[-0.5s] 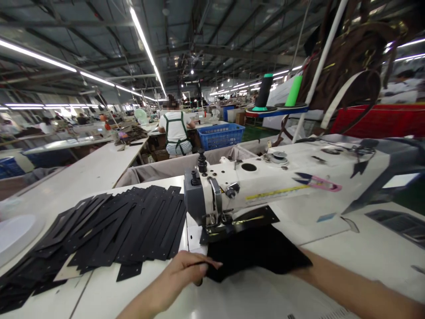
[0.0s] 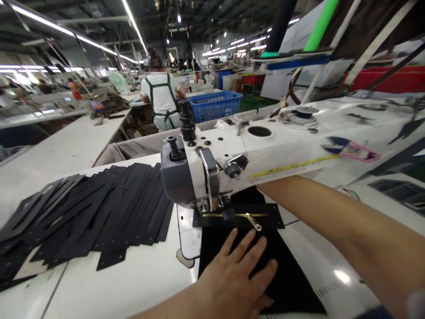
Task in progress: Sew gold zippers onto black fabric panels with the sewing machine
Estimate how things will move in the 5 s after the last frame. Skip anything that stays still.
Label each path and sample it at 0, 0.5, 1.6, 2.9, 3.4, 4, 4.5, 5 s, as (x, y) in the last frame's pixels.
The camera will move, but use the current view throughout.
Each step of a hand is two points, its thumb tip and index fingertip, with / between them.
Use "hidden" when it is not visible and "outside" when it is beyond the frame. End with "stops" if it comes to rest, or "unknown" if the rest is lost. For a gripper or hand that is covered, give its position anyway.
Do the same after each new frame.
black fabric panel with framed gold zipper: (249, 237) (250, 247) (243, 241) (238, 239) (237, 239) (217, 274) (242, 289) (246, 280)
left hand: (272, 303)/(278, 265) (209, 245)/(212, 236) (197, 230)/(206, 224) (198, 221)/(201, 223) (194, 226)/(200, 226) (198, 276)/(209, 264) (221, 249)/(227, 254) (201, 318)/outside

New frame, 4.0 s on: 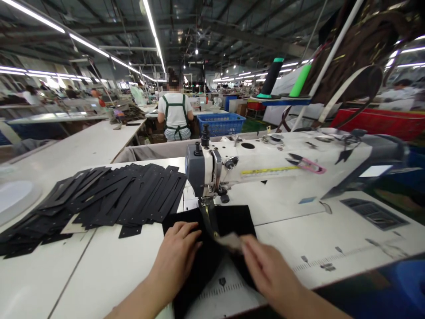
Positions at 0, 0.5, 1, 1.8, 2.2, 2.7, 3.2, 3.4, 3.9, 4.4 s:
black fabric panel with framed gold zipper: (214, 237) (230, 235) (234, 245) (238, 244) (236, 239) (237, 243) (235, 235) (234, 233) (236, 232) (235, 224)
left hand: (199, 241)/(208, 235) (218, 217)/(222, 219) (201, 260)/(207, 268) (205, 222)/(210, 223) (200, 221)/(207, 210) (204, 222)/(211, 218) (202, 218)/(212, 215) (203, 216)/(211, 214) (202, 232)/(214, 228) (206, 227)/(212, 225)
right hand: (248, 243)/(236, 245) (252, 243)/(234, 237) (236, 201)/(231, 197) (237, 196)/(238, 199) (219, 219)/(211, 210) (220, 219)/(210, 209) (218, 216)/(210, 206) (217, 229)/(210, 220) (216, 236)/(209, 218) (215, 226)/(209, 210)

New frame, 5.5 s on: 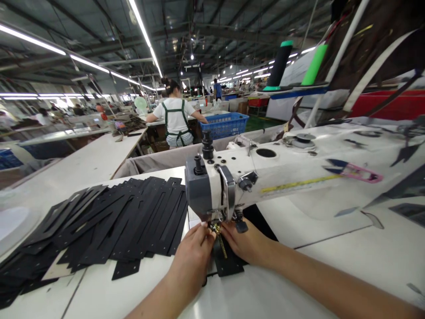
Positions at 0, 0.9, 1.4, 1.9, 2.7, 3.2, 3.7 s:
black fabric panel with framed gold zipper: (240, 237) (247, 241) (251, 234) (248, 229) (251, 222) (249, 218) (249, 218)
left hand: (212, 245)/(220, 237) (215, 256)/(224, 246) (217, 261)/(227, 255) (213, 259)/(220, 250) (213, 243)/(218, 240) (213, 238)/(217, 237) (213, 236)/(215, 237)
right hand: (223, 229)/(217, 234) (224, 249)/(221, 232) (232, 266)/(219, 251) (233, 259)/(219, 244) (233, 241)/(215, 231) (228, 236)/(214, 231) (228, 237)/(215, 233)

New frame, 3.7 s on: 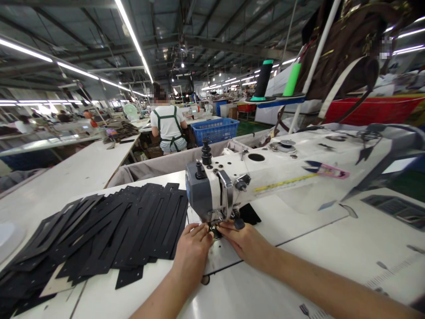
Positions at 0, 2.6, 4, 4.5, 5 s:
black fabric panel with framed gold zipper: (246, 216) (259, 255) (253, 250) stops
left hand: (214, 236)/(216, 237) (223, 257)/(229, 249) (213, 236)/(216, 236) (212, 231)/(214, 235) (211, 235)/(215, 237)
right hand: (227, 236)/(215, 234) (252, 207)/(252, 210) (225, 231)/(219, 234) stops

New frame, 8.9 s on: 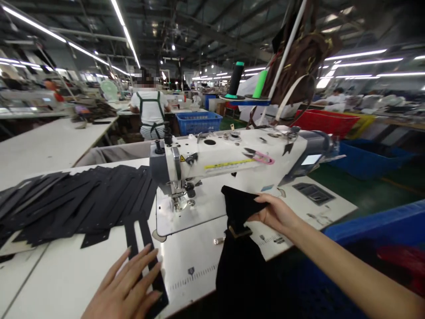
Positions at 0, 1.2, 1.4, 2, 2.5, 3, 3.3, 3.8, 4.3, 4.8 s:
black fabric panel with gold zipper: (240, 248) (226, 246) (230, 240) (241, 264) (232, 266) (239, 233) (218, 240) (223, 235) (219, 234) (216, 238)
black slotted zipper frame strip: (144, 264) (143, 258) (143, 258) (143, 258) (143, 258) (143, 258) (143, 258) (143, 258) (143, 258) (147, 283)
left hand: (153, 303)/(163, 271) (201, 234)/(201, 239) (197, 232)/(200, 247) (208, 234)/(208, 224) (211, 222)/(212, 225) (188, 226)/(198, 221) (194, 262)/(189, 230) (208, 277)/(194, 214) (186, 289)/(178, 215) (134, 297)/(154, 262)
right hand: (255, 200)/(251, 201) (247, 234)/(248, 226) (271, 233)/(266, 239) (269, 237)/(263, 222) (260, 242)/(261, 251) (283, 292)/(257, 280) (201, 305)/(198, 283) (226, 204)/(226, 195) (198, 236)/(191, 217) (197, 231)/(189, 213)

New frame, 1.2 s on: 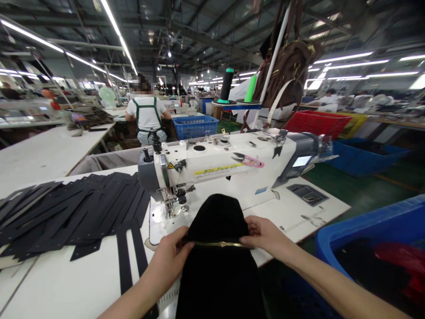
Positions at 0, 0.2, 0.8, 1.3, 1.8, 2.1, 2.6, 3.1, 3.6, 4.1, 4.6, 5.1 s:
black fabric panel with gold zipper: (219, 253) (221, 247) (230, 272) (222, 274) (229, 239) (211, 247) (216, 241) (212, 241) (209, 245) (205, 249) (205, 253) (205, 248)
black slotted zipper frame strip: (133, 270) (133, 270) (133, 270) (133, 270) (133, 270) (133, 270) (133, 270) (133, 270) (136, 296) (166, 269) (175, 255) (180, 245)
left hand: (193, 241)/(194, 246) (187, 240)/(191, 255) (198, 242)/(199, 231) (201, 229)/(202, 232) (178, 234)/(189, 229) (186, 271)/(182, 237) (200, 286)/(187, 221) (177, 300)/(171, 223) (125, 311)/(145, 273) (147, 253)/(162, 238) (167, 240)/(174, 234) (163, 243)/(174, 229)
right hand: (241, 239)/(242, 231) (263, 237)/(257, 244) (258, 243)/(254, 227) (251, 247)/(253, 256) (271, 299)/(247, 288) (191, 316)/(189, 293) (221, 209)/(221, 199) (191, 243)/(184, 224) (191, 238)/(182, 220) (182, 249)/(174, 231) (184, 247)/(173, 228) (182, 249)/(176, 222)

